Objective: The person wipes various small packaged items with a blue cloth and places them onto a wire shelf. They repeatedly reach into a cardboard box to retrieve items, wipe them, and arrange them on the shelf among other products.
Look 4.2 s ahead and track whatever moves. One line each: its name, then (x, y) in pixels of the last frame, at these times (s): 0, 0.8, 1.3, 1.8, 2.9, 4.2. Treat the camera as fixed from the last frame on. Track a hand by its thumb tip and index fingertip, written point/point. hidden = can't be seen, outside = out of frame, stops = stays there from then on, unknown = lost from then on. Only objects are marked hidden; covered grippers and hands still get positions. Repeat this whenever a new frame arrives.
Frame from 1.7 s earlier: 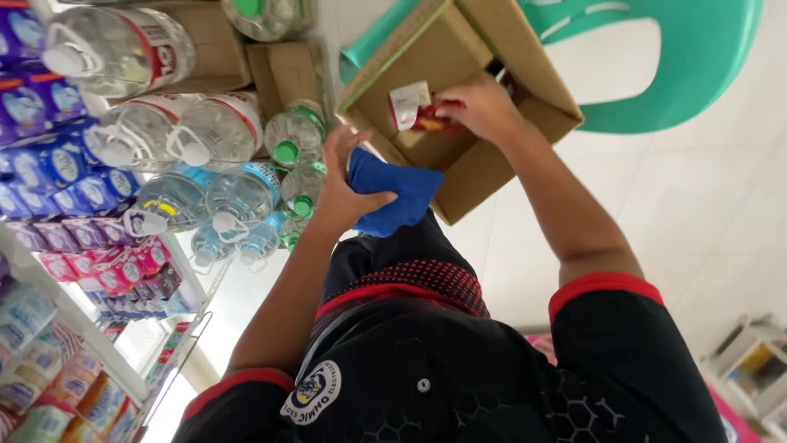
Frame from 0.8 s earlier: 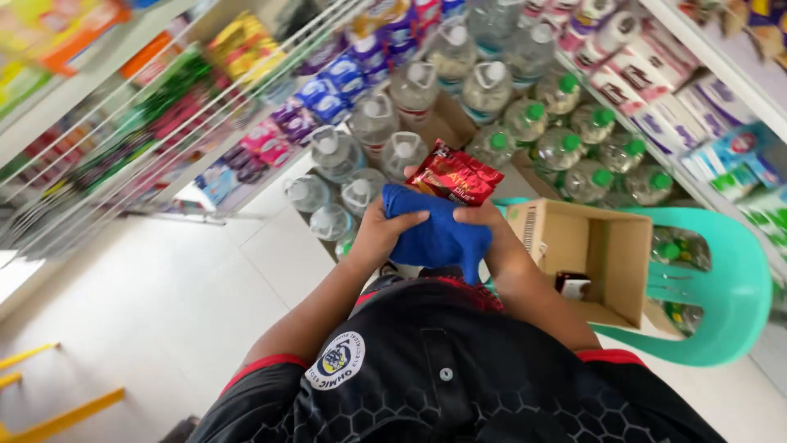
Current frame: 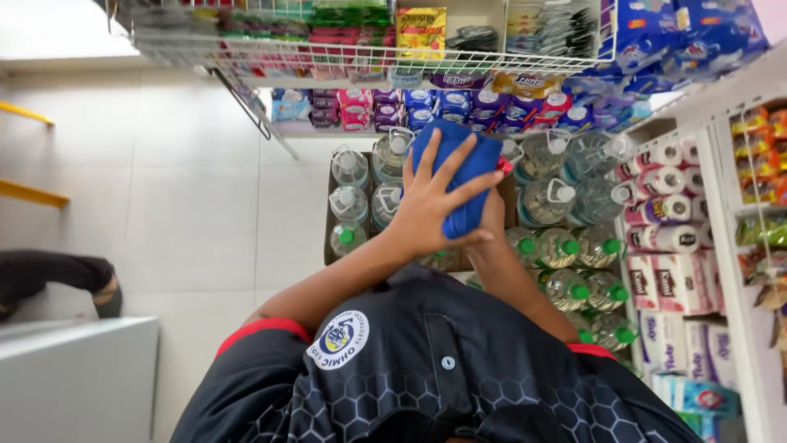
blue cloth: (460, 172) (391, 212) (417, 176) (417, 152) (412, 222) (425, 175)
red Keratin sachet: (503, 166) (426, 187) (465, 181) (430, 215) (409, 172) (393, 33)
red Keratin sachet: hidden (487, 161) hidden hidden (530, 178) (469, 149)
left hand: (493, 240)/(495, 181) (408, 200)/(413, 170) (445, 226)/(439, 160) (424, 139)/(420, 125) (398, 165)/(402, 146) (377, 29)/outside
right hand: (490, 172)/(461, 149) (464, 159)/(469, 129) (460, 186)/(447, 161) (443, 207)/(434, 185) (547, 177)/(532, 150) (440, 170)/(430, 155)

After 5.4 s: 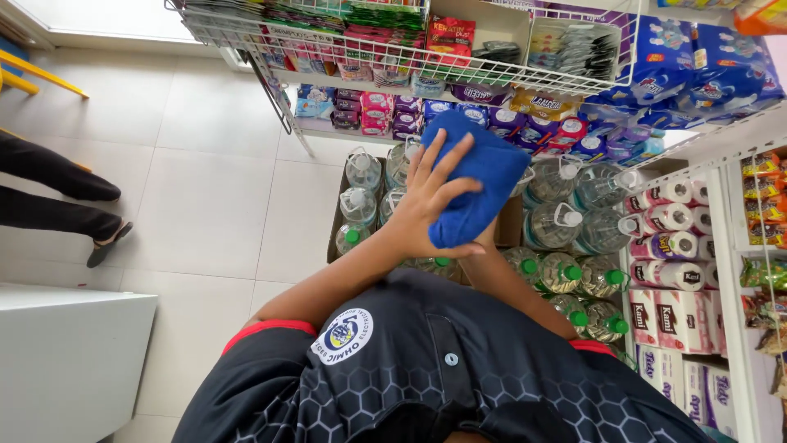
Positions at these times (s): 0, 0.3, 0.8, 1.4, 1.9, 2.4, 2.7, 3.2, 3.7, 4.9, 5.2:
blue cloth: (477, 175) (470, 162) (394, 127) (490, 193) (417, 211) (393, 223) (393, 224) (392, 229) (392, 231) stops
red Keratin sachet: (469, 202) (465, 214) (451, 217) (473, 156) (491, 108) (443, 65) (438, 74) (437, 74) (434, 72) stops
left hand: (486, 252)/(479, 184) (481, 200)/(465, 130) (371, 127)/(388, 113) (480, 233)/(504, 199) (393, 210)/(417, 202) (374, 215)/(378, 211) (376, 218)/(383, 213) (377, 221)/(383, 218) (378, 223)/(383, 220) stops
right hand: (492, 183)/(465, 149) (484, 202)/(457, 172) (466, 205)/(461, 197) (510, 187)/(495, 161) (507, 93)/(498, 93) (446, 62)/(460, 41) (434, 78)/(455, 57) (435, 90)/(457, 60) (435, 88)/(452, 62) (433, 89)/(444, 51) (429, 96)/(439, 48)

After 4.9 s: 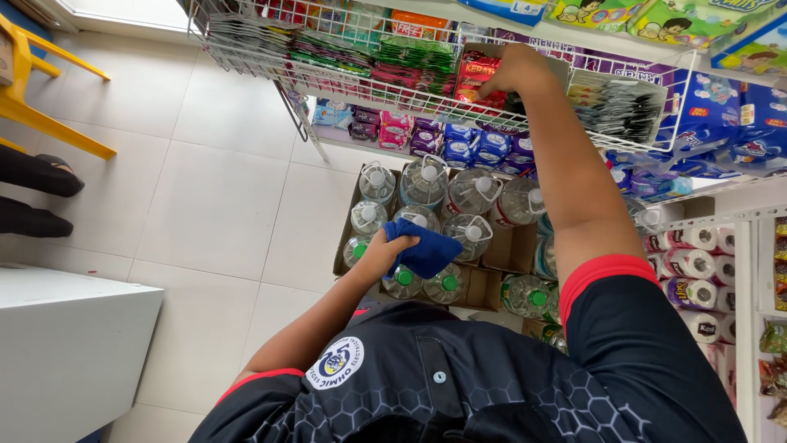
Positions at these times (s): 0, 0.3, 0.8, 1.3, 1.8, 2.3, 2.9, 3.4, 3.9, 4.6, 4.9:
blue cloth: (424, 247) (423, 247) (427, 247) (427, 248) (427, 248) (468, 274) outside outside outside outside outside
black Keratin sachet: hidden hidden hidden hidden hidden hidden outside outside (536, 434) (500, 399) hidden
left hand: (414, 239)/(418, 237) (411, 240)/(416, 236) (416, 239)/(420, 236) (417, 241)/(420, 238) (415, 237)/(419, 233) (455, 249)/(466, 247) outside/(512, 427) outside outside (512, 439)/(527, 440) (514, 438)/(529, 438)
right hand: (483, 100)/(498, 61) (476, 107)/(492, 57) (475, 110)/(491, 64) (473, 107)/(490, 48) (512, 82)/(520, 76) (473, 286)/(478, 264) outside/(499, 439) outside (526, 424)/(533, 420) (508, 408)/(509, 400) (510, 404)/(514, 397)

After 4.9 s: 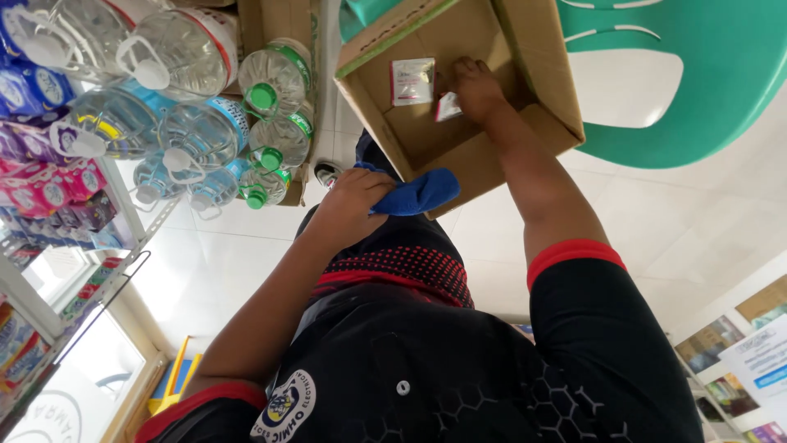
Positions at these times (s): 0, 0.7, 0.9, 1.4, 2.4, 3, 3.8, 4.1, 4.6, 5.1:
blue cloth: (414, 193) (401, 202) (375, 223) (310, 374) outside outside outside outside outside outside
black Keratin sachet: hidden hidden hidden (375, 295) outside outside outside outside outside (72, 404)
white and pink Dove sachets: (413, 81) (420, 124) (412, 156) hidden hidden outside outside hidden hidden outside
left hand: (383, 218)/(394, 190) (376, 227)/(386, 199) (348, 234)/(363, 190) (272, 330)/(278, 325) outside outside outside outside outside outside
right hand: (455, 102)/(449, 92) (443, 128)/(440, 119) (455, 145)/(458, 129) (401, 311)/(358, 310) outside outside outside outside outside outside/(41, 413)

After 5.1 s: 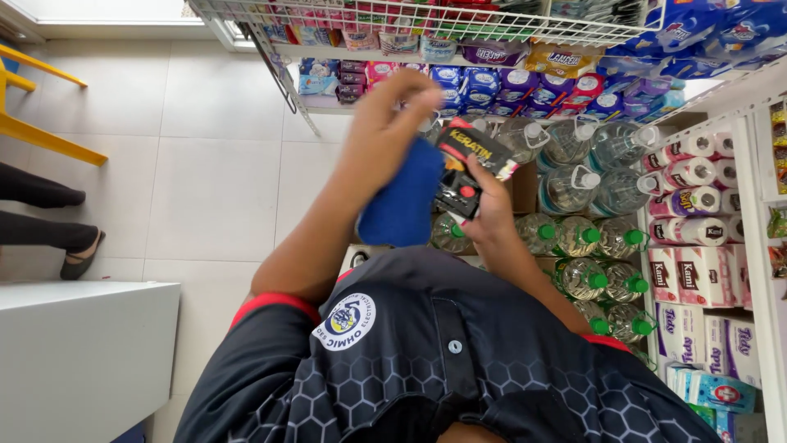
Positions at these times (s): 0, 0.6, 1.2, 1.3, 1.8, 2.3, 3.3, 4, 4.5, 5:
blue cloth: (403, 197) (469, 160) (472, 134) (449, 134) (416, 157) (456, 174) (434, 134) (434, 140) (384, 181) (392, 151)
black Keratin sachet: (470, 162) (476, 169) (482, 175) (482, 163) (458, 142) (494, 172) (463, 184) (471, 154) (382, 132) (389, 69)
black Keratin sachet: hidden hidden hidden (452, 206) (459, 197) hidden hidden (497, 133) (455, 184) (441, 184)
white and pink Dove sachets: (505, 170) (512, 180) (518, 191) (517, 187) (517, 174) (514, 166) (508, 167) (511, 134) (468, 149) (455, 155)
left hand: (433, 95)/(433, 94) (520, 227)/(528, 164) (485, 127)/(472, 112) (454, 111)/(457, 108) (438, 147)/(434, 117) (438, 202)/(475, 173) (440, 126)/(431, 105) (473, 193)/(458, 123) (356, 124)/(366, 112) (372, 56)/(374, 49)
right hand: (473, 158)/(455, 144) (458, 224)/(481, 178) (488, 179)/(469, 164) (486, 174)/(467, 159) (494, 162)/(479, 145) (498, 160)/(476, 144) (493, 159)/(473, 140) (492, 134)/(476, 102) (457, 180)/(436, 147) (438, 183)/(423, 161)

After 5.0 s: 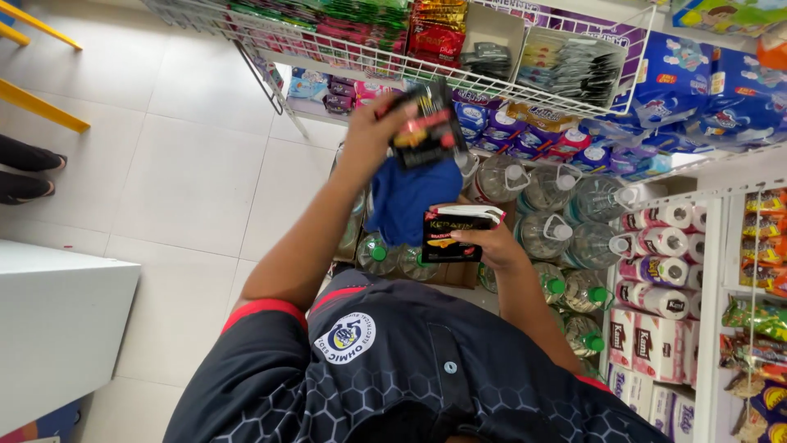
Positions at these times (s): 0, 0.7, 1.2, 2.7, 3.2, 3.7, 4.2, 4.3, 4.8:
blue cloth: (412, 197) (432, 181) (431, 177) (429, 180) (470, 205) (488, 163) (438, 195) (435, 200) (469, 195)
black Keratin sachet: (424, 123) (461, 48) (459, 37) hidden hidden hidden hidden hidden hidden
black Keratin sachet: (455, 236) (458, 227) (456, 223) (472, 215) (474, 220) (476, 225) (476, 219) (477, 218) (502, 192)
white and pink Dove sachets: (472, 212) (479, 205) (475, 200) (502, 189) (512, 190) (509, 211) (529, 212) (529, 212) (500, 234)
left hand: (411, 110)/(412, 100) (453, 46)/(456, 35) (450, 29)/(452, 17) (439, 186)/(450, 148) (459, 216)/(451, 159) (506, 199)/(505, 146) (452, 212)/(462, 179) (460, 231)/(467, 188) (458, 226)/(451, 174)
right hand: (452, 236)/(439, 210) (457, 227)/(451, 201) (454, 222)/(449, 199) (474, 212)/(466, 184) (494, 186)/(470, 170) (497, 200)/(483, 180) (515, 206)/(501, 186) (514, 207)/(502, 184) (515, 221)/(496, 191)

